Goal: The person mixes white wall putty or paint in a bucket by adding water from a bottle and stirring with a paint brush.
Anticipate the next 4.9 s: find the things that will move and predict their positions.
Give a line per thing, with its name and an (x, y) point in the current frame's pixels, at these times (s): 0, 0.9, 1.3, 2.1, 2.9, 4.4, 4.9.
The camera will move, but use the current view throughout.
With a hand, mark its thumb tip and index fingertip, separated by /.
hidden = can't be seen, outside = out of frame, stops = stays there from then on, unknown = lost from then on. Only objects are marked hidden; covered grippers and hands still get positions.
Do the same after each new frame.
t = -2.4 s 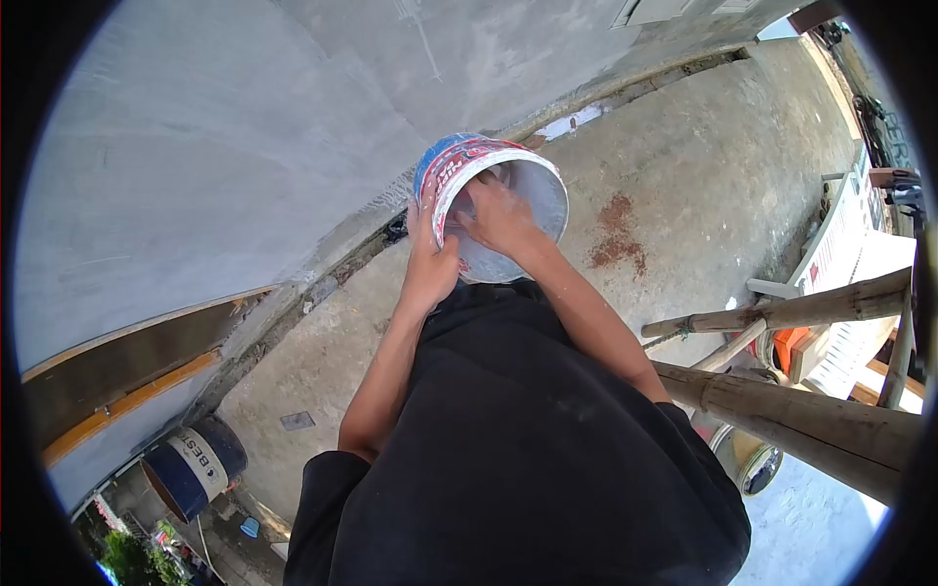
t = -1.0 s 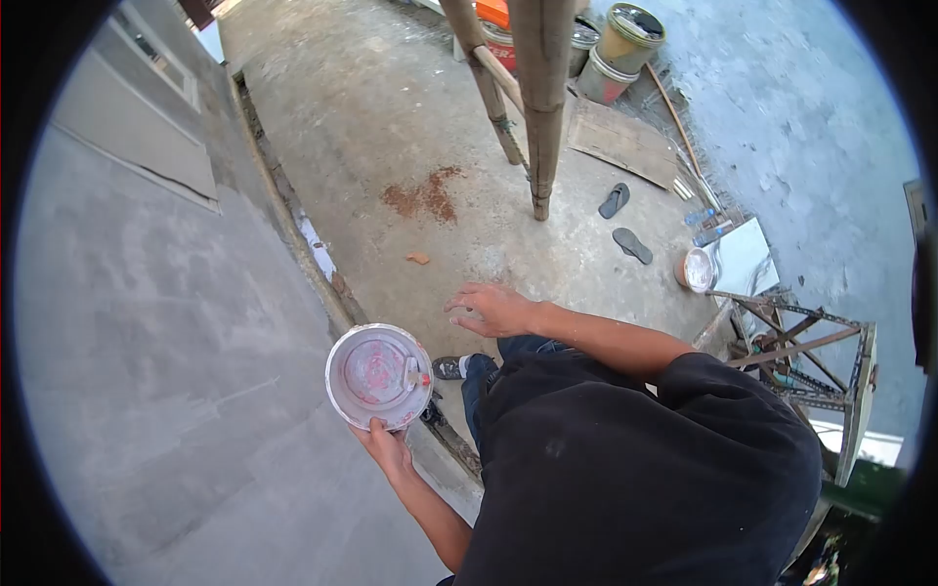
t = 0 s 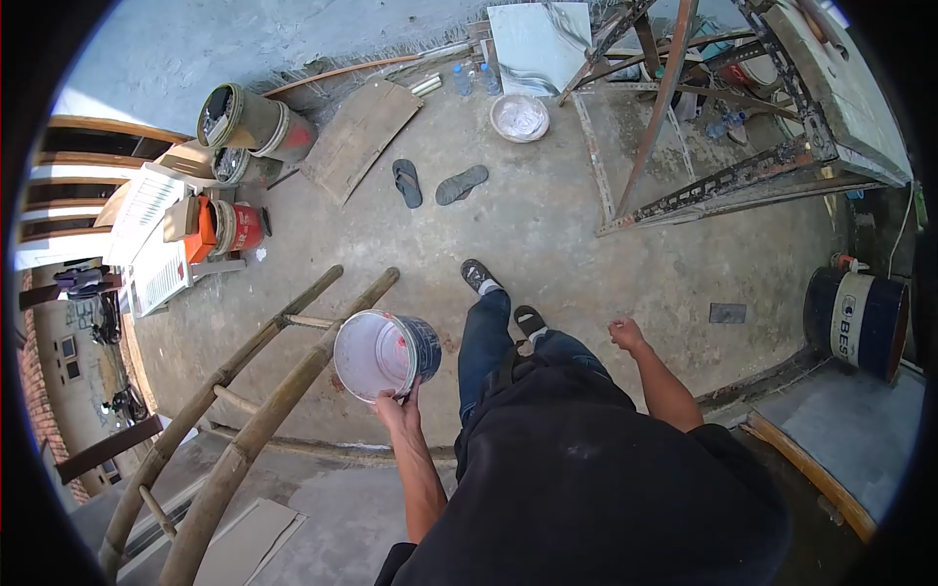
blue and white paint bucket: (385, 356) (381, 105) (410, 87) (459, 116) stops
paint brush with red-tipped handle: (402, 343) (408, 103) (429, 85) (465, 124) (461, 112) stops
clear plastic water bottle: (462, 81) (462, 81) (462, 81) hidden (459, 83) (440, 121) (440, 129)
blue bottle cap: (457, 67) (457, 67) (457, 67) hidden (451, 87) (441, 113) (454, 108)
left hand: (392, 391)/(375, 384) (373, 114)/(361, 117) (398, 88)/(389, 89) (446, 109)/(442, 110) (463, 88)/(453, 79) (448, 121)/(444, 118) (441, 135)/(443, 124)
right hand: (608, 325)/(610, 325) (570, 150)/(573, 158) (504, 74)/(504, 83) (452, 118)/(451, 125) (461, 116)/(458, 123) (437, 124)/(446, 125) (450, 111)/(456, 123)

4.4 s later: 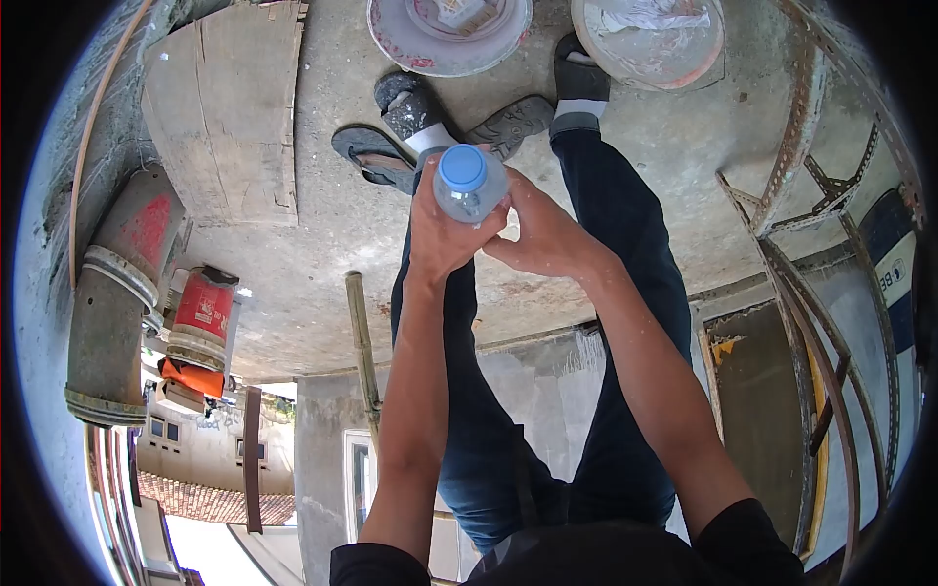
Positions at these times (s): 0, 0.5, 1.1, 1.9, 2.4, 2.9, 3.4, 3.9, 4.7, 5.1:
clear plastic water bottle: (469, 188) (464, 168) (459, 163) (453, 164) (458, 155) (449, 151) (446, 135) (433, 128) (428, 98) (400, 88)
blue bottle cap: (462, 167) (523, 141) (534, 148) (542, 145) (556, 138) (558, 129) (581, 94) (559, 117) (550, 124) (544, 124)
left hand: (510, 201)/(473, 155) (481, 197)/(458, 141) (456, 203)/(450, 136) (454, 194)/(439, 133) (459, 184)/(433, 123) (456, 178)/(430, 120) (465, 160)/(434, 108) (460, 154)/(424, 104) (464, 122)/(418, 82) (439, 106)/(391, 80)
right hand: (481, 239)/(483, 167) (499, 152)/(540, 198) (488, 170)/(513, 156) (481, 164)/(509, 143) (488, 156)/(515, 138) (484, 155)/(500, 119) (557, 109)/(550, 100) (561, 113)/(546, 109) (552, 122)/(537, 111) (547, 124)/(532, 111)

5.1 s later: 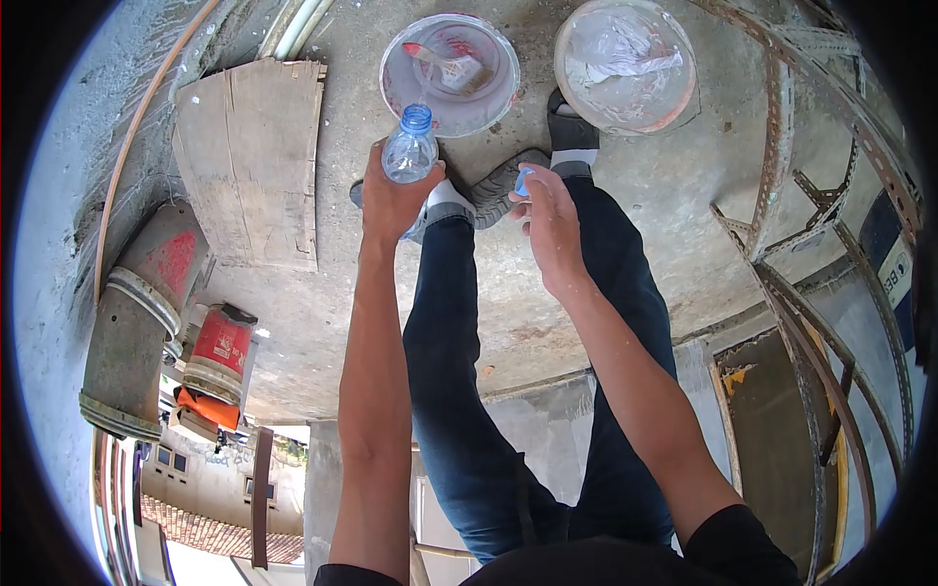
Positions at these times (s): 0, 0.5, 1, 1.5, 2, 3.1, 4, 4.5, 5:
clear plastic water bottle: (409, 154) (425, 153) (445, 162) (418, 189) (402, 188) (441, 181) (454, 138) (461, 163) (466, 163)
blue bottle cap: (523, 182) (519, 183) (521, 181) (518, 182) (516, 184) (516, 183) (517, 184) (510, 186) (505, 190)
left hand: (443, 167)/(402, 144) (457, 169)/(417, 140) (473, 181)/(437, 142) (444, 207)/(410, 171) (427, 200)/(391, 176) (467, 201)/(431, 165) (479, 163)/(432, 125) (484, 188)/(448, 152) (488, 189)/(450, 149)
right hand: (531, 179)/(521, 168) (527, 177)/(517, 169) (528, 177)/(518, 172) (525, 176)/(516, 172) (524, 181)/(514, 170) (526, 180)/(514, 174) (527, 179)/(515, 173) (519, 181)/(509, 175) (513, 186)/(504, 175)

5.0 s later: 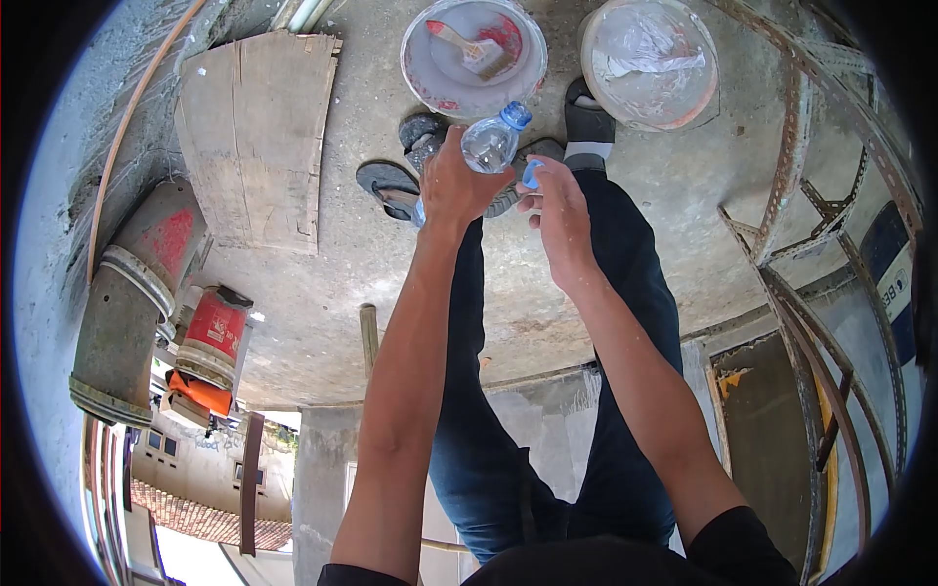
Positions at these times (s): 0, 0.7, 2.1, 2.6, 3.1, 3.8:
clear plastic water bottle: (488, 145) (476, 139) (474, 147) (466, 154) (466, 165) (437, 203)
blue bottle cap: (531, 174) (528, 175) (531, 173) (530, 173) (532, 162) (489, 209)
left hand: (510, 173)/(472, 130) (499, 168)/(459, 129) (496, 175)/(458, 137) (489, 180)/(451, 143) (488, 188)/(458, 144) (450, 229)/(446, 173)
right hand: (540, 171)/(529, 159) (538, 173)/(525, 161) (539, 171)/(528, 160) (537, 171)/(528, 160) (525, 170)/(533, 158) (487, 220)/(497, 197)

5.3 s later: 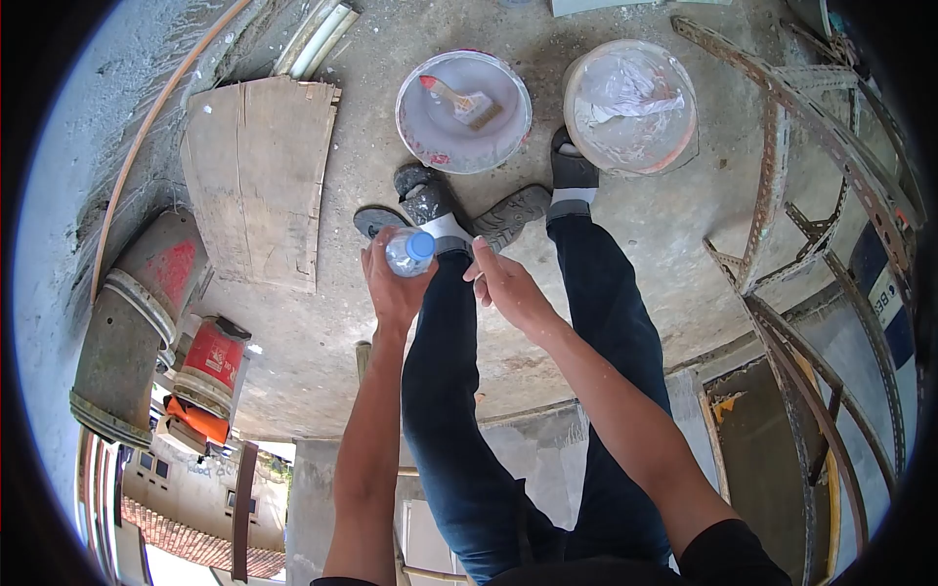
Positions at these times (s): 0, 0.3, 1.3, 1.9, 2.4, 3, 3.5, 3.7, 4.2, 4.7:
clear plastic water bottle: (407, 253) (342, 131) (476, 9) stops
blue bottle cap: (421, 246) (302, 140) outside stops
plastic bag of white putty powder: (635, 94) (635, 94) (635, 94) (638, 88) (702, 148) (521, 238) (533, 234) (526, 237) (523, 220) (579, 192)
left hand: (431, 254)/(392, 226) (362, 118)/(330, 115) (521, 41)/(452, 10) (571, 267)/(567, 247) (535, 229)/(523, 205) (503, 234)/(512, 220) (508, 243)/(499, 217) (503, 242)/(503, 219) (457, 186)/(493, 176) (529, 127)/(557, 120)
right hand: (475, 250)/(473, 278) (509, 233)/(500, 250) (618, 163)/(607, 163) (655, 100)/(652, 109) (731, 151)/(737, 136) (500, 202)/(499, 210) (516, 187)/(505, 210) (507, 185)/(502, 214) (474, 191)/(483, 213) (543, 162)/(550, 154)

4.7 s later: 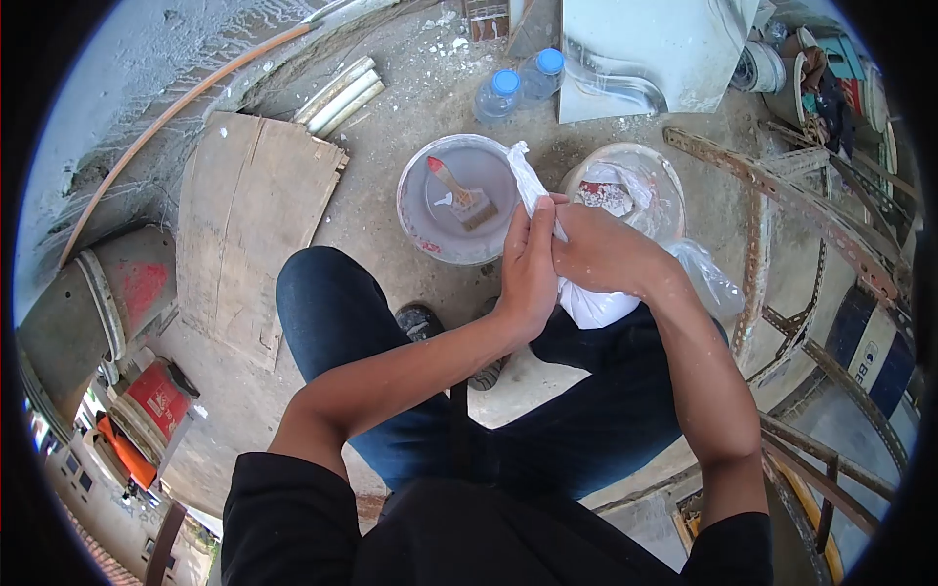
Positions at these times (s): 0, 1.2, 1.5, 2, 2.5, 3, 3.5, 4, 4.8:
plastic bag of white putty powder: (583, 275) (562, 262) (559, 257) (554, 249) (556, 251) (559, 255) stops
left hand: (540, 201)/(565, 202) (520, 216)/(542, 225) (512, 209)/(536, 209) (500, 202)/(525, 197) (501, 205)/(524, 198) (506, 208)/(530, 208) (520, 211)/(535, 211) (515, 202)/(534, 201) (519, 188)/(530, 199)
right hand: (548, 243)/(552, 241) (533, 255)/(526, 249) (511, 245)/(515, 236) (507, 231)/(511, 228) (510, 226)/(514, 224) (513, 226)/(514, 226) (518, 245)/(516, 231) (519, 241)/(517, 225) (510, 248)/(506, 236)

